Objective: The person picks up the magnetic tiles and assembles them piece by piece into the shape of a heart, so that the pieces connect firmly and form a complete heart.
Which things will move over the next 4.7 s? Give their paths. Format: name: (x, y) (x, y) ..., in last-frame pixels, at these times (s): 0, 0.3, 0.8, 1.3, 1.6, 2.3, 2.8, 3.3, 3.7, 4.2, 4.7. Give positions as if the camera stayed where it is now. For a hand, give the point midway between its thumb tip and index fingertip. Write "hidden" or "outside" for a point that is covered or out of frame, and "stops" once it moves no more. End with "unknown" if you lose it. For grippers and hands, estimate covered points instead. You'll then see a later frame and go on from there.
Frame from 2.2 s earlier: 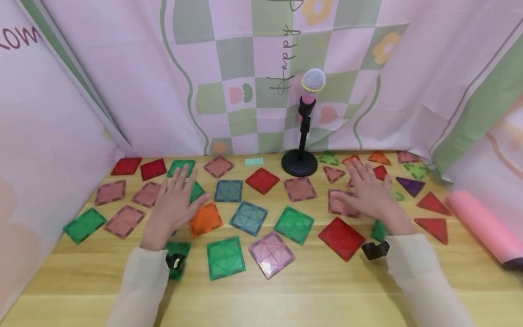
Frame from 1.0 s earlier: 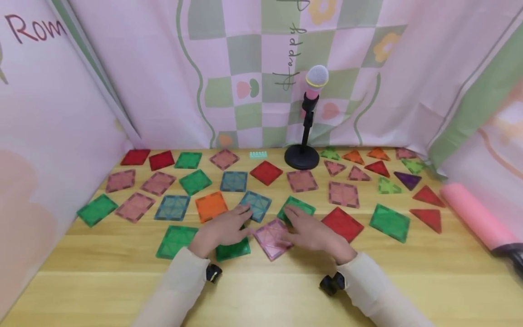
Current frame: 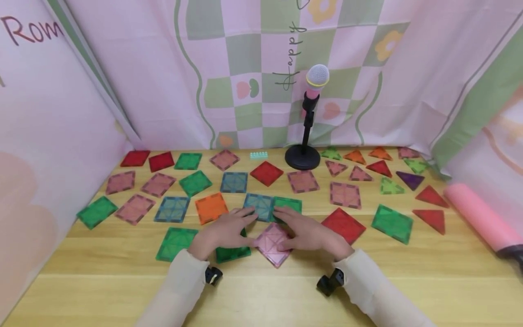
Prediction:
pink square magnetic tile: (275, 244) (280, 243) (283, 241) (284, 242) (285, 243) (297, 238) stops
green square magnetic tile: (233, 248) (233, 247) (232, 244) (248, 242) (252, 242) (264, 240) stops
pink square magnetic tile: (302, 182) (302, 182) (302, 182) (302, 182) (302, 182) (300, 181) (300, 182) (303, 181) (297, 178) (290, 185) (291, 185)
left hand: (270, 228) (267, 232) (259, 232) (262, 229) (267, 230) (271, 227) unknown
right hand: (287, 227) (292, 227) (293, 226) (291, 227) (291, 227) (313, 180) (311, 181) (316, 177) (309, 172) (301, 181) (301, 183)

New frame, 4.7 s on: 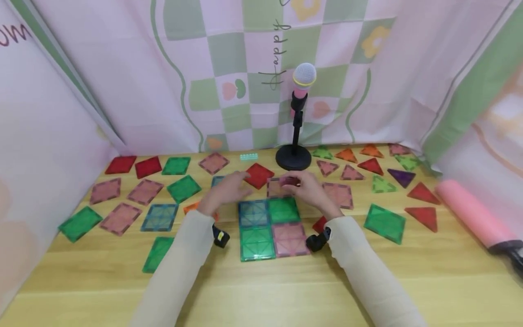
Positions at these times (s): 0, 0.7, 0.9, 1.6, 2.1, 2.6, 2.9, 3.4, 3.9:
red square magnetic tile: (258, 176) (261, 175) (261, 175) (252, 176) (253, 189) stops
blue square magnetic tile: (217, 182) (217, 182) (217, 182) (217, 182) (217, 182) (223, 185) (226, 186) stops
left hand: (264, 183) (270, 179) (269, 177) (262, 172) (262, 185) (254, 186) (238, 183) (244, 186) (246, 184)

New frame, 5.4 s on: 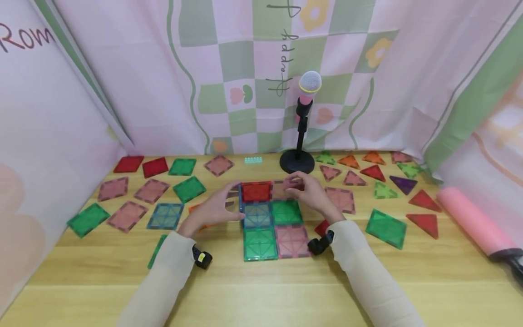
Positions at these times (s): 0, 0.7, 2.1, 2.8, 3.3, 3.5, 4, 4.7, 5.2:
blue square magnetic tile: (257, 214) (259, 206) (264, 202) stops
green square magnetic tile: (287, 213) (283, 220) (271, 227) stops
pink square magnetic tile: (293, 241) (266, 245) (242, 233) stops
green square magnetic tile: (261, 243) (241, 225) (237, 206) stops
pink square magnetic tile: (284, 190) (293, 200) (289, 216) stops
red square magnetic tile: (257, 192) (270, 186) (280, 188) stops
blue square magnetic tile: (241, 205) (247, 187) (263, 180) stops
orange square magnetic tile: (199, 212) (199, 212) (204, 202) (207, 201) (202, 190) (198, 189) (196, 189) (215, 188) (235, 187)
left hand: (254, 197) (255, 186) (214, 200) (215, 212) (212, 189) (209, 191) (206, 194) (223, 192) (244, 189)
right hand: (297, 186) (305, 201) (297, 220) stops

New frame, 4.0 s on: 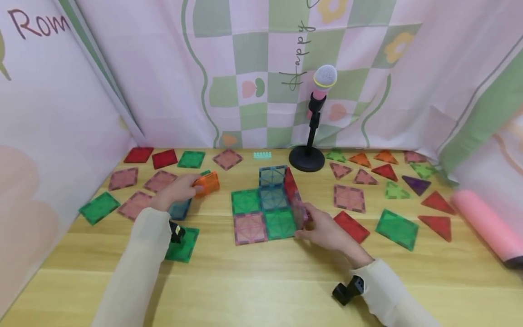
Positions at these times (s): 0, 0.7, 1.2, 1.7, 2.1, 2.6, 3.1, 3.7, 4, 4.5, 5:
orange square magnetic tile: (207, 183) (226, 183) (246, 183) (247, 180) (254, 176) stops
green square magnetic tile: (182, 245) (182, 245) (182, 245) (182, 245) (182, 245) (182, 245) (182, 245) (177, 241) (178, 244) (191, 238) (211, 215)
left hand: (215, 188) (232, 186) (254, 185) (255, 180) (261, 173) (248, 172) (209, 185) (196, 237) (196, 246) (209, 235) (228, 207)

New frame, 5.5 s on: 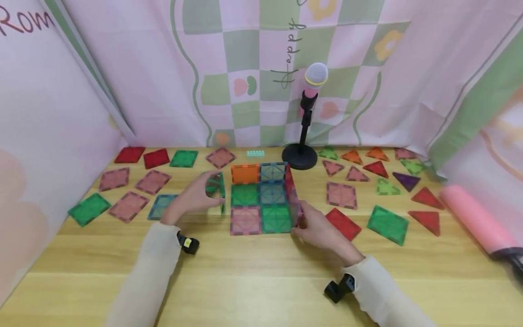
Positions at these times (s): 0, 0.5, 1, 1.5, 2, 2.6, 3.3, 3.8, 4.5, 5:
green square magnetic tile: (219, 192) (228, 185) stops
blue square magnetic tile: (162, 207) (162, 207) (162, 207) (162, 207) (168, 207) (170, 208) (171, 214) (187, 208) (224, 213) (228, 211)
left hand: (234, 185) (239, 179) (239, 178) (225, 179) (192, 196) (186, 208) (189, 212) (203, 203) (235, 207) (238, 206)

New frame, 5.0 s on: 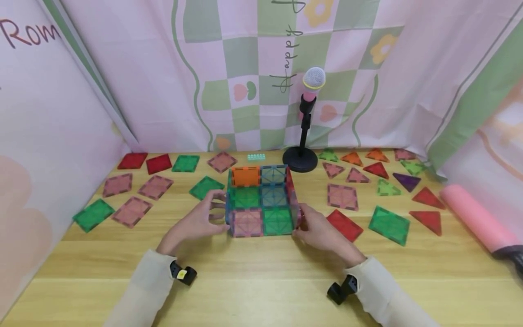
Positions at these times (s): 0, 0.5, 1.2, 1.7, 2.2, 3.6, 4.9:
blue square magnetic tile: (275, 197) (275, 197) (275, 197) (278, 198) (284, 203) (282, 209) (282, 209)
green square magnetic tile: (278, 222) (278, 222) (278, 222) (277, 224) (270, 226) (255, 212) (255, 212)
pink square magnetic tile: (248, 223) (248, 223) (248, 223) (247, 221) (247, 211) (254, 196) (254, 196)
green square magnetic tile: (247, 198) (247, 198) (247, 198) (251, 196) (263, 192) (280, 193) (280, 193)
pink square magnetic tile: (296, 212) (297, 212) (295, 211) (295, 217) (286, 227) (257, 225) (257, 225)
red square magnetic tile: (291, 184) (291, 184) (290, 183) (296, 189) (303, 202) (289, 223) (289, 223)
blue square magnetic tile: (274, 175) (274, 175) (273, 176) (281, 178) (295, 185) (303, 203) (304, 203)
orange square magnetic tile: (246, 176) (246, 176) (246, 176) (254, 176) (272, 174) (296, 181) (296, 181)
green square magnetic tile: (230, 187) (230, 187) (230, 187) (235, 184) (251, 175) (279, 173) (279, 173)
blue square magnetic tile: (230, 213) (230, 212) (229, 212) (230, 207) (233, 194) (253, 176) (253, 176)
green square magnetic tile: (206, 188) (206, 188) (206, 188) (206, 188) (206, 188) (212, 190) (229, 188)
left hand: (239, 209) (244, 203) (245, 208) (243, 209) (241, 199) (229, 177) (242, 181)
right hand: (304, 219) (306, 220) (298, 163) (302, 170) (317, 181) (316, 203) (315, 204)

